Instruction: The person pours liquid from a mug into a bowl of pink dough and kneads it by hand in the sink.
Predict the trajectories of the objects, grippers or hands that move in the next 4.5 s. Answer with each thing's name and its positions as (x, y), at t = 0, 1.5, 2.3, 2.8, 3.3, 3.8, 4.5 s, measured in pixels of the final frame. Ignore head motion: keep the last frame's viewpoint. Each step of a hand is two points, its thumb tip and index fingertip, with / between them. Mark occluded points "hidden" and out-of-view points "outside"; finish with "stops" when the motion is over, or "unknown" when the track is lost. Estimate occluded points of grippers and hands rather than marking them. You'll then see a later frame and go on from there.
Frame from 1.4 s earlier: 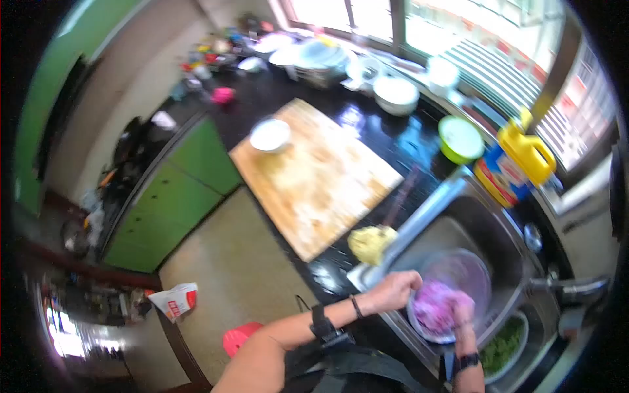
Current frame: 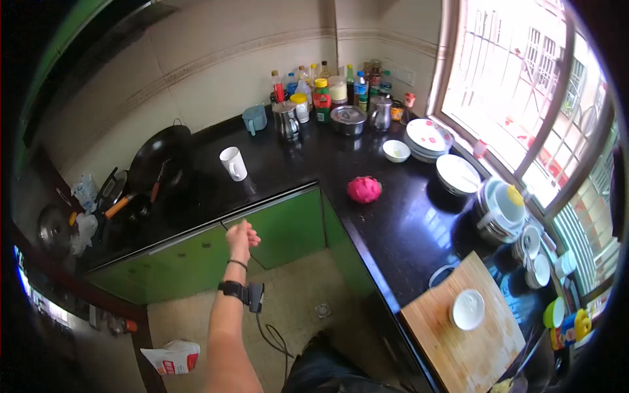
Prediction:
white mug: (233, 163) (404, 209) hidden hidden hidden hidden hidden
left hand: (244, 219)/(249, 224) (380, 225)/(379, 236) unknown

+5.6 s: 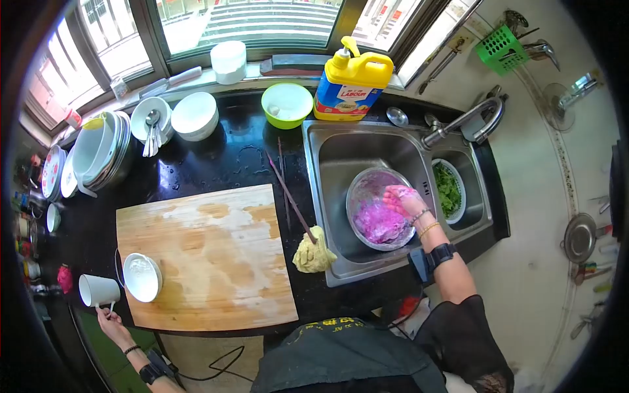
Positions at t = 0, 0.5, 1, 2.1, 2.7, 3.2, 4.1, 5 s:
pink dough: (380, 221) (380, 221) (380, 221) (376, 219) (394, 220) (382, 220) (371, 208) (381, 219)
left hand: (95, 308)/(103, 309) (99, 304)/(102, 301) (265, 295)/(258, 280) (352, 215)/(347, 219) stops
right hand: (393, 186)/(388, 187) (348, 163)/(344, 162) (349, 151)/(343, 151) (367, 227)/(357, 215) (395, 227)/(393, 216) (386, 233)/(380, 227) (365, 215)/(363, 202) (384, 232)/(384, 229)

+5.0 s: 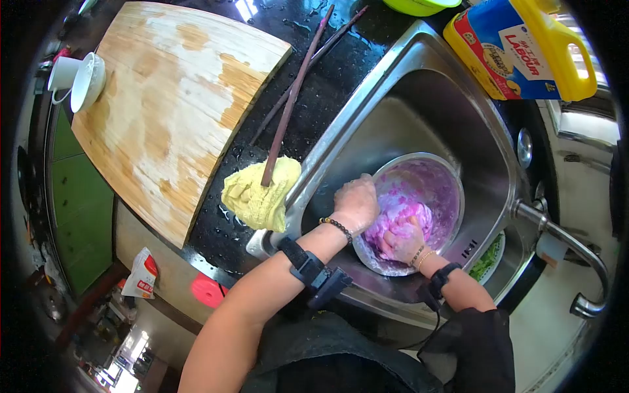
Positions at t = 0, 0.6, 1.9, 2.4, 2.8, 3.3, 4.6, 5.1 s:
pink dough: (398, 225) (400, 212) (393, 209) (400, 205) (398, 207) (398, 214) (406, 222) (432, 228)
right hand: (386, 243)/(388, 240) (374, 194)/(380, 194) (370, 227)/(372, 216) (384, 226)/(392, 205) (409, 180)/(412, 167) (368, 226)/(369, 224) (369, 227)/(368, 220) (411, 244)/(411, 240)

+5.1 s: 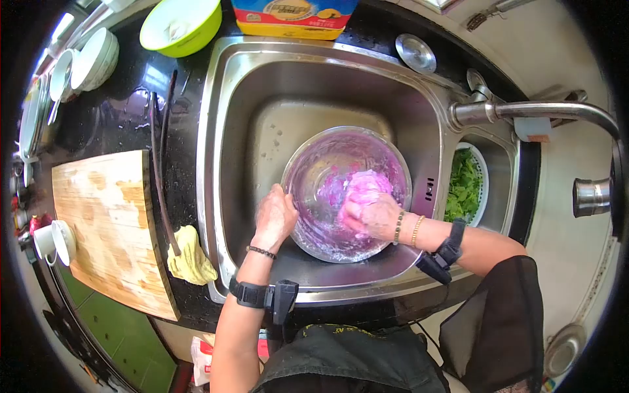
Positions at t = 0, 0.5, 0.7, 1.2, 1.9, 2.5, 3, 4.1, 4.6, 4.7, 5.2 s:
steel mixing bowl: (346, 194) (340, 192) (338, 191) (338, 197) (331, 194) (330, 191) (332, 204) (321, 207) (324, 206) (325, 206) (330, 209)
pink dough: (367, 196) (353, 198) (346, 194) (335, 200) (339, 208) (337, 193) (332, 206) (346, 206) (341, 204) (333, 212) (339, 212)
right hand: (354, 224)/(351, 220) (349, 232)/(344, 224) (331, 227)/(337, 221) (342, 199)/(346, 185) (352, 231)/(347, 213) (329, 215)/(330, 208) (332, 219)/(315, 188) (337, 231)/(337, 228) (322, 228)/(322, 217) (333, 235)/(326, 215) (353, 217)/(351, 193)

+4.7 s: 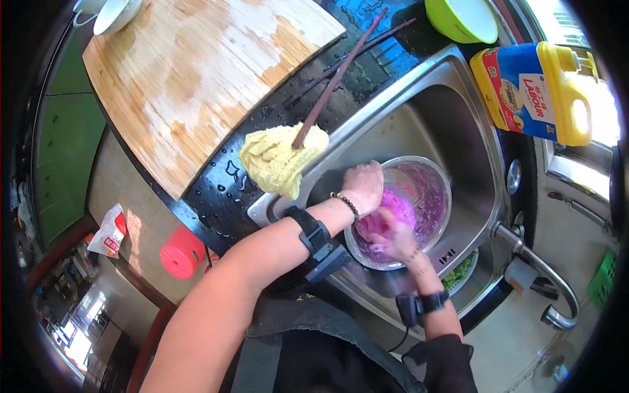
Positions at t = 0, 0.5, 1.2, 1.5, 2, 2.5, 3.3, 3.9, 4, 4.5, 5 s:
right hand: (372, 234)/(377, 215) (392, 233)/(405, 216) (374, 238)/(376, 226) (369, 221)/(369, 219) (376, 231)/(376, 215) (370, 222)/(374, 206) (372, 214)/(377, 208) (389, 206)/(394, 197) (400, 212)/(416, 195) (386, 233)/(401, 216) (370, 235)/(366, 229)

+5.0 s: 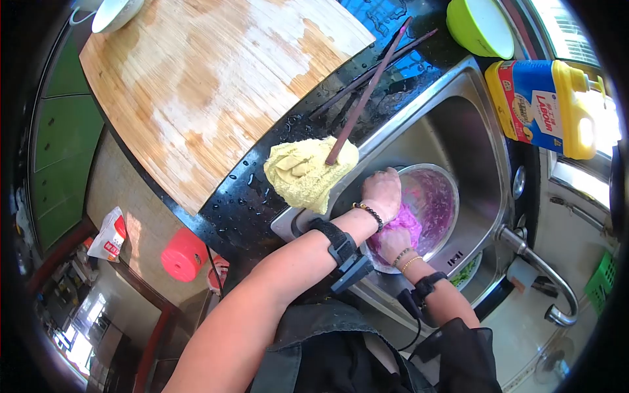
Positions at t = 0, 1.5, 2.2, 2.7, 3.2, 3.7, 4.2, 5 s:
pink dough: (399, 227) (413, 243) (407, 214) (411, 206) (403, 211) (394, 235) (398, 223) (399, 219)
right hand: (382, 240)/(378, 234) (410, 255)/(416, 261) (388, 215)/(394, 220) (394, 196)/(399, 199) (408, 215)/(425, 199) (397, 262)/(397, 250) (384, 245)/(382, 245) (390, 211)/(391, 203)

